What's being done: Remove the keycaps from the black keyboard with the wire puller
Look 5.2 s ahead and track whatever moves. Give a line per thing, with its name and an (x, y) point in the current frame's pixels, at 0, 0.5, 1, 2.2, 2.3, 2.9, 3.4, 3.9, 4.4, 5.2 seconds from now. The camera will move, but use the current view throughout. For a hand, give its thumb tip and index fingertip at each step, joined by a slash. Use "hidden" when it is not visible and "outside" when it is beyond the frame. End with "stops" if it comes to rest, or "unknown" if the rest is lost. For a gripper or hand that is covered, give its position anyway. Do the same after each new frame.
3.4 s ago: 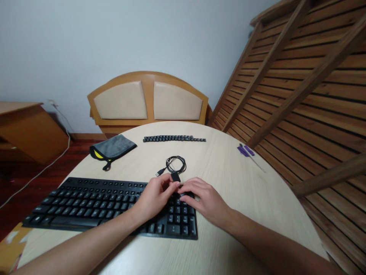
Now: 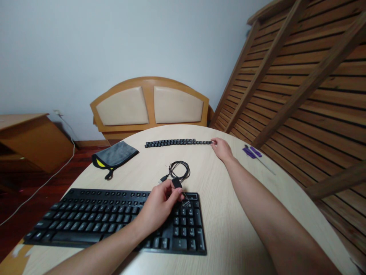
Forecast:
black keyboard: (122, 219) (122, 219) (118, 220) (109, 222) stops
wire keycap puller with black grip: (177, 183) (183, 191) (184, 192) (186, 193) (182, 189) (179, 187) (176, 185) (177, 186) (174, 186) (172, 186)
black keycap: hidden hidden hidden hidden hidden (188, 205) (189, 204) (190, 204) (194, 199) (193, 204)
left hand: (183, 188)/(180, 197) (188, 197)/(189, 203) (188, 198)/(188, 206) (188, 199)/(183, 208) (186, 194)/(184, 204) (185, 191)/(181, 199) (184, 190)/(181, 198) (185, 191)/(179, 199) (186, 191)/(185, 194) (184, 188)/(184, 196)
right hand: (212, 144)/(211, 141) (211, 154)/(212, 144) (208, 254)/(195, 192) (191, 209)/(190, 209) (191, 210)/(188, 207) (190, 207)/(187, 196) (190, 205)/(182, 196) (190, 203)/(185, 203) (192, 196)/(188, 191) (188, 203)/(189, 198)

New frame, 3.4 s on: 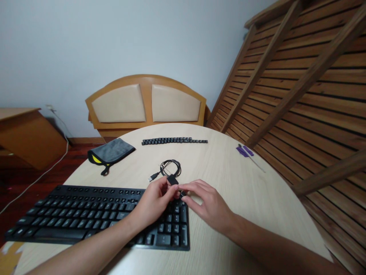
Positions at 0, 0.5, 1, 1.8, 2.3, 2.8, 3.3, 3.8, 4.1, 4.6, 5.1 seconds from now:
black keyboard: (105, 215) (105, 215) (105, 215) (105, 215) (105, 215) (105, 215) (105, 215) (105, 215) (105, 215) (101, 217) (142, 215)
wire keycap puller with black grip: (172, 180) (172, 181) (170, 181) (167, 182) (170, 183) (171, 185) (171, 185) (171, 185) (170, 182) (151, 167) (153, 168)
black keycap: (182, 195) (183, 194) (187, 189) (185, 194) (204, 161) (215, 146) (211, 141) stops
left hand: (180, 185)/(176, 193) (180, 186)/(174, 194) (181, 186)/(180, 189) (179, 183)/(179, 191) (180, 184)/(181, 191) (181, 185)/(183, 193) (180, 186)/(183, 194) (180, 185)/(183, 193) (179, 183)/(181, 191) (165, 165)/(164, 172) (165, 167)/(165, 174)
right hand: (184, 199)/(177, 191) (184, 197)/(180, 197) (187, 191)/(183, 186) (183, 197)/(184, 192) (206, 165)/(200, 160) (218, 147)/(213, 144) (212, 143)/(209, 140) (211, 143)/(209, 140) (210, 149)/(213, 138) (159, 243)/(152, 221) (199, 232)/(198, 228)

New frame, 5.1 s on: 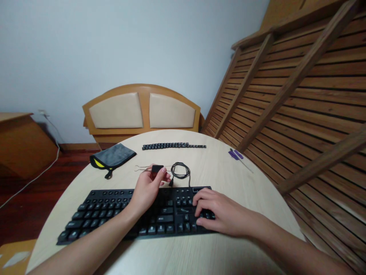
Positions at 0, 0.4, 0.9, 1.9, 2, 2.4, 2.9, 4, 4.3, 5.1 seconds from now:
black keyboard: (148, 212) (198, 208) (219, 208) (218, 205) (218, 207) (217, 203) stops
wire keycap puller with black grip: (157, 169) (158, 169) (163, 173) (171, 171) (172, 172) (164, 170) (165, 176) (164, 176) (164, 175) (168, 168)
left hand: (169, 167)/(167, 174) (168, 168)/(168, 176) (167, 178)/(165, 184) (160, 198)/(164, 186) (161, 194)/(165, 184) (160, 194)/(160, 184) (160, 194)/(158, 190) stops
right hand: (199, 223)/(198, 220) (229, 203)/(241, 210) (219, 181)/(228, 188) (167, 172)/(169, 172) (167, 171)/(168, 173) (159, 172)/(160, 174) (160, 178)/(158, 184) (160, 179)/(159, 181) (160, 178)/(159, 180) (163, 170)/(162, 172)

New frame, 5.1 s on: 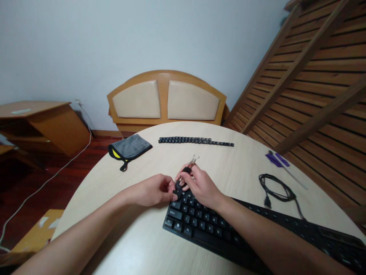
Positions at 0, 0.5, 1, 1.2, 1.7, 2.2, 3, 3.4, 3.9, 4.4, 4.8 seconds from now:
wire keycap puller with black grip: (187, 170) (189, 165) (189, 164) (189, 166) (189, 166) (187, 176) (189, 183) (187, 179) (189, 183) (188, 192) (190, 180)
black keycap: (175, 191) (166, 160) (161, 143) stops
left hand: (178, 200)/(172, 196) (167, 160)/(165, 160) (161, 145)/(160, 143) (160, 145)/(159, 144) (160, 144)/(159, 141) (181, 184)/(180, 182) (180, 191)/(179, 186) (179, 185)/(178, 182) (178, 180)/(179, 182) (185, 204)/(186, 194) (186, 198)/(184, 194)
right hand: (181, 173)/(179, 174) (184, 165)/(184, 166) (183, 166)/(183, 167) (184, 167)/(183, 168) (185, 167)/(184, 169) (183, 180)/(180, 181) (185, 186)/(188, 191) (183, 183)/(187, 189) (184, 186)/(186, 194) (184, 194)/(185, 193) (186, 184)/(186, 192)

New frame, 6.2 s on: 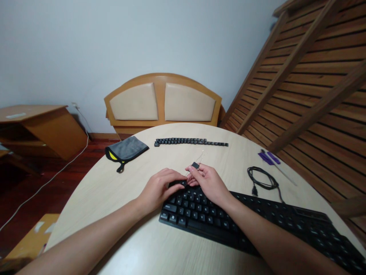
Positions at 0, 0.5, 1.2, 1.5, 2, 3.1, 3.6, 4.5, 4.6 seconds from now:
wire keycap puller with black grip: (196, 166) (192, 167) (191, 168) (191, 169) (191, 170) (192, 171) (191, 176) (187, 183) (188, 182)
black keycap: (185, 183) (173, 158) (159, 144) (158, 145) (158, 145) hidden (160, 145) stops
left hand: (184, 187)/(188, 180) (173, 161)/(173, 157) (162, 146)/(163, 143) (161, 146)/(162, 142) (161, 146)/(161, 143) (173, 149)/(173, 147) (179, 194)/(180, 185) (176, 190)/(181, 187) (177, 190)/(181, 187)
right hand: (187, 167)/(185, 171) (186, 168)/(184, 174) (185, 170)/(184, 176) (185, 171)/(184, 177) (185, 171)/(184, 178) (185, 172)/(185, 176) (185, 178)/(183, 182) (182, 188)/(184, 193) (183, 186)/(186, 191)

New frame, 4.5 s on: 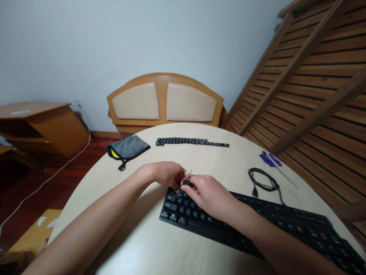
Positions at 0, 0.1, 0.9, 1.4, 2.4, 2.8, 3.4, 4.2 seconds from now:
wire keycap puller with black grip: (186, 183) (188, 181) (194, 174) (202, 164) (207, 160) (208, 159) (204, 161) (204, 162)
black keycap: hidden hidden (188, 190) (191, 178) (193, 169) (195, 170) (173, 142) (164, 144)
left hand: (176, 189)/(181, 187) (177, 189)/(181, 186) (184, 198)/(182, 190) (190, 183)/(186, 179) (193, 172)/(197, 170) (195, 173)/(200, 172) (175, 144)/(177, 142) (165, 146)/(167, 144)
right hand: (182, 187)/(184, 192) (183, 185)/(185, 190) (188, 178)/(187, 185) (195, 165)/(194, 172) (199, 159)/(197, 165) (200, 158)/(198, 163) (196, 159)/(195, 166) (196, 162)/(194, 168)

